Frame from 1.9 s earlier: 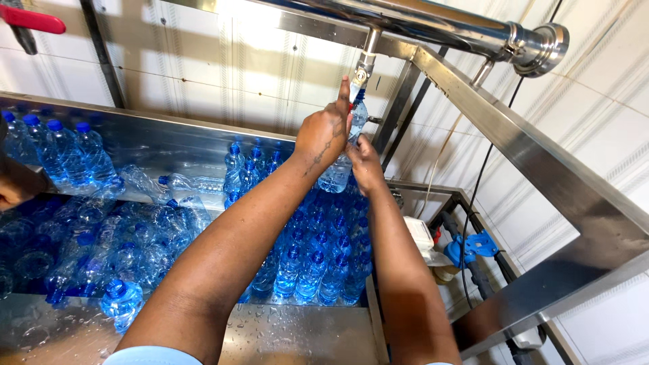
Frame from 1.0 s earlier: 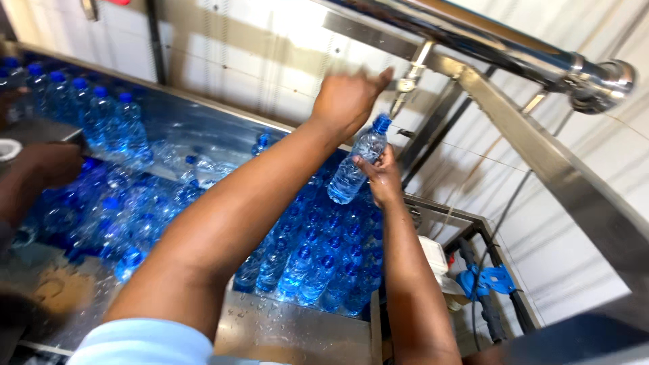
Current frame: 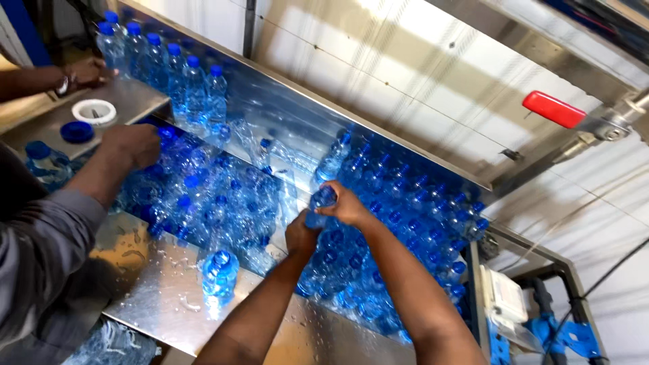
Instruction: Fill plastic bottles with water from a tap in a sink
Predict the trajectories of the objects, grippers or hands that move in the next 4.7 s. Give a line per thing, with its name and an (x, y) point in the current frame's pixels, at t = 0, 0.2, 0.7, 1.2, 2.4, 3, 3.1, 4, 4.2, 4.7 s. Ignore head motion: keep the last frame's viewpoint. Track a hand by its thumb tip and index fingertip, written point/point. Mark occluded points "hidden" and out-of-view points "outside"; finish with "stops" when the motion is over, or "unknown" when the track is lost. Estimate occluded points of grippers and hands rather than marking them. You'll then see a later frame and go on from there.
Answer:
clear blue plastic bottle: (319, 209) (315, 215) (312, 223) hidden hidden hidden hidden hidden hidden hidden
clear blue plastic bottle: (219, 277) (219, 277) (219, 277) (219, 277) (315, 151) (319, 159) (321, 159) hidden hidden hidden
clear blue plastic bottle: hidden hidden hidden hidden hidden hidden hidden (304, 114) (308, 121) (394, 154)
clear blue plastic bottle: hidden hidden hidden hidden hidden hidden hidden (256, 150) (258, 141) (337, 104)
left hand: (324, 224)/(314, 213) (319, 231)/(311, 214) (305, 240)/(296, 220) (222, 289)/(203, 265) (324, 169)/(320, 146) (305, 175)/(310, 171) (296, 159)/(298, 157) (260, 130)/(269, 111) (255, 155)/(266, 149) (359, 122)/(337, 108)
right hand: (313, 210)/(322, 187) (312, 211)/(316, 196) (320, 208)/(321, 207) (262, 213)/(257, 197) (322, 151)/(321, 143) (329, 166)/(327, 152) (331, 168)/(328, 151) (284, 145)/(311, 128) (289, 152)/(319, 136) (356, 178)/(396, 163)

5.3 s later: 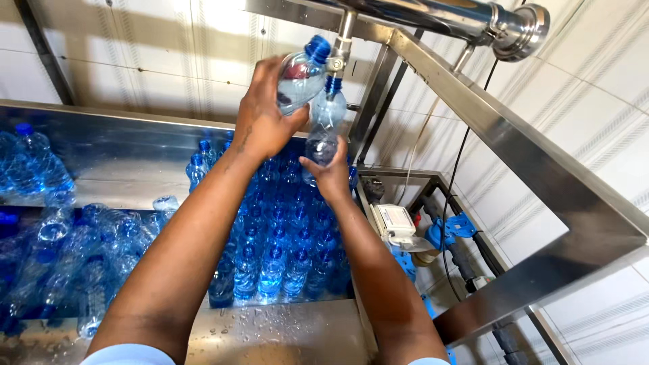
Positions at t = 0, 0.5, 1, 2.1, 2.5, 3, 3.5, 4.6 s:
clear blue plastic bottle: (326, 124) (339, 107) (329, 129) stops
clear blue plastic bottle: (300, 79) (332, 146) (377, 122) (363, 129) (361, 130) (363, 131) (361, 143) (359, 148)
left hand: (305, 111)/(291, 56) (344, 151)/(324, 119) (348, 134)/(327, 121) (344, 131)/(326, 120) (345, 133)/(326, 120) stops
right hand: (299, 160)/(334, 135) (354, 153)/(326, 137) (343, 152)/(372, 128) (357, 146)/(363, 150) (339, 151)/(364, 144) (338, 152)/(359, 148) (335, 160)/(364, 146) (334, 169)/(355, 155)

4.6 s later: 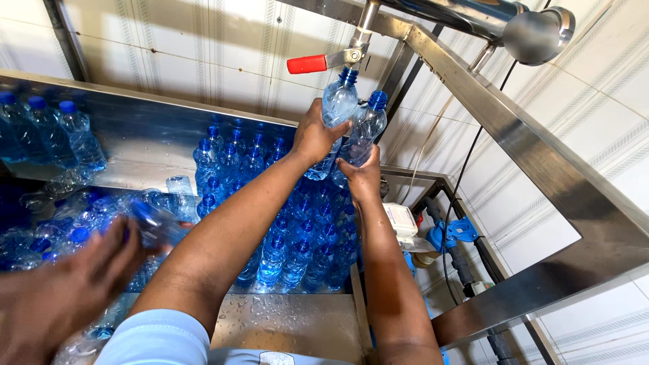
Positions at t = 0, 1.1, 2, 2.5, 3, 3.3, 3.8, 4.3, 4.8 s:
red tap lever handle: (307, 64) (307, 64) (307, 64) (321, 63) (330, 72) (330, 73) (331, 81) (330, 82) (314, 56)
clear blue plastic bottle: (334, 117) (212, 218) hidden hidden hidden hidden hidden hidden hidden
clear blue plastic bottle: (360, 135) (337, 122) (335, 122) (328, 118) stops
left hand: (351, 123)/(330, 108) (226, 231)/(210, 217) (238, 166)/(221, 146) (327, 78)/(320, 64) (318, 82)/(318, 70) (329, 84)/(318, 78) (331, 85)/(318, 79) (332, 86)/(318, 79) (295, 74)/(306, 59)
right hand: (335, 156)/(356, 144) (312, 136)/(333, 133) (306, 137)/(328, 137) (300, 136)/(320, 127) (296, 136)/(315, 127) (296, 136)/(312, 127) (293, 137)/(310, 125) (301, 135)/(312, 122) (298, 135)/(315, 123)

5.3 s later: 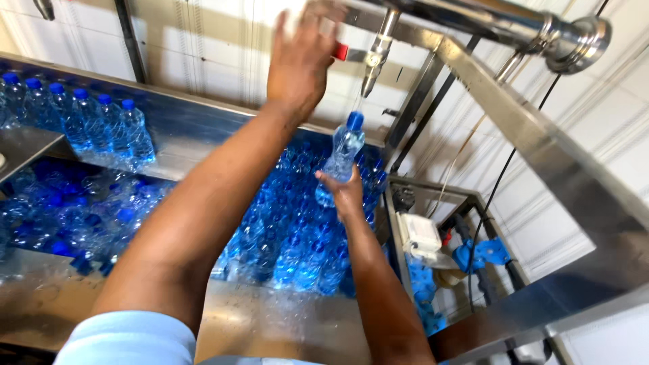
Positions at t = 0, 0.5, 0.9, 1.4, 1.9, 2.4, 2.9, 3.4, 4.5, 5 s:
clear blue plastic bottle: (342, 157) (247, 274) (247, 286) (246, 284) (245, 295) (249, 292) (243, 294) (241, 283) (247, 252) hidden
clear blue plastic bottle: hidden hidden hidden hidden hidden hidden hidden (217, 241) (224, 224) (340, 168)
left hand: (328, 62)/(342, 18) (291, 233)/(278, 208) (288, 252)/(282, 227) (287, 250)/(280, 230) (280, 242)/(272, 227) (277, 242)/(270, 229) (282, 241)/(277, 226) (233, 260)/(238, 263) (224, 245)/(228, 209) (314, 200)/(327, 191)
right hand: (315, 175)/(335, 162) (227, 294)/(250, 262) (228, 305)/(250, 273) (223, 308)/(250, 268) (270, 266)/(262, 264) (275, 273)/(268, 274) (267, 265)/(270, 251) (248, 270)/(243, 258) (248, 212)/(248, 220) (325, 198)/(342, 173)

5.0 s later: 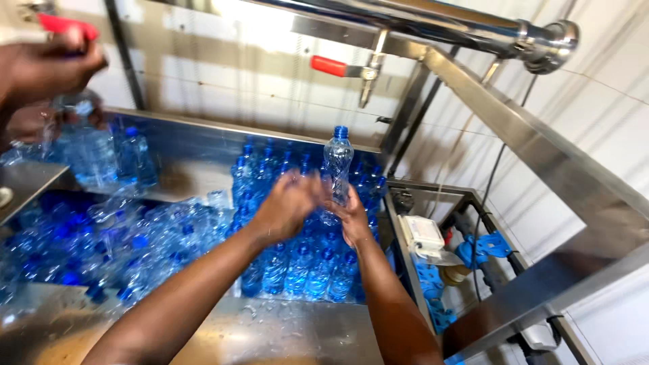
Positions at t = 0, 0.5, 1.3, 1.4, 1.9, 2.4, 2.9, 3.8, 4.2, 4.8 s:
red tap lever handle: (330, 66) (337, 66) (331, 89) stops
clear blue plastic bottle: (336, 172) (350, 133) (366, 137) (366, 137) (356, 142) (355, 127) (353, 134) (351, 141) (356, 137) (356, 138)
clear blue plastic bottle: hidden hidden (176, 312) (178, 319) (270, 174) (376, 152) (388, 149) (383, 162) (384, 154) (382, 150)
left hand: (314, 202)/(325, 193) (331, 98)/(336, 50) (194, 268)/(159, 262) (203, 287)/(165, 281) (282, 214)/(266, 175) (373, 129)/(342, 107) (371, 138)/(353, 120) (336, 119)/(330, 104) (370, 151)/(355, 128) (370, 150)/(355, 129)
right hand: (323, 201)/(337, 177) (331, 162)/(352, 143) (334, 163)/(370, 144) (336, 164)/(371, 148) (331, 164)/(365, 146) (359, 177)/(358, 163) (368, 167)/(376, 159) (369, 182)/(362, 158) (366, 176)/(371, 164) (363, 174)/(384, 158)

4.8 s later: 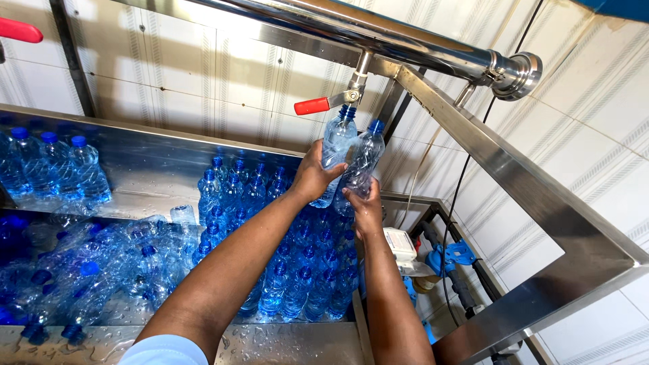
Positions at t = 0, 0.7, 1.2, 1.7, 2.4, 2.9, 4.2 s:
clear blue plastic bottle: (335, 152) (311, 153) (176, 151) (197, 175) (195, 181) stops
clear blue plastic bottle: (360, 164) (349, 168) (347, 157) (349, 163) (350, 161) (326, 160) (332, 154)
clear blue plastic bottle: hidden hidden hidden hidden (164, 179) (346, 189) (362, 161)
left hand: (347, 164)/(332, 142) (321, 172)/(305, 147) (202, 167)/(174, 152) (209, 190)/(197, 179) (173, 169)/(149, 164) (287, 185)/(307, 210) (347, 167)/(332, 149)
right hand: (340, 187)/(360, 171) (330, 189)/(359, 168) (316, 174)/(352, 163) (319, 180)/(349, 165) (319, 176)/(355, 166) (314, 220)/(332, 175) (344, 179)/(359, 164)

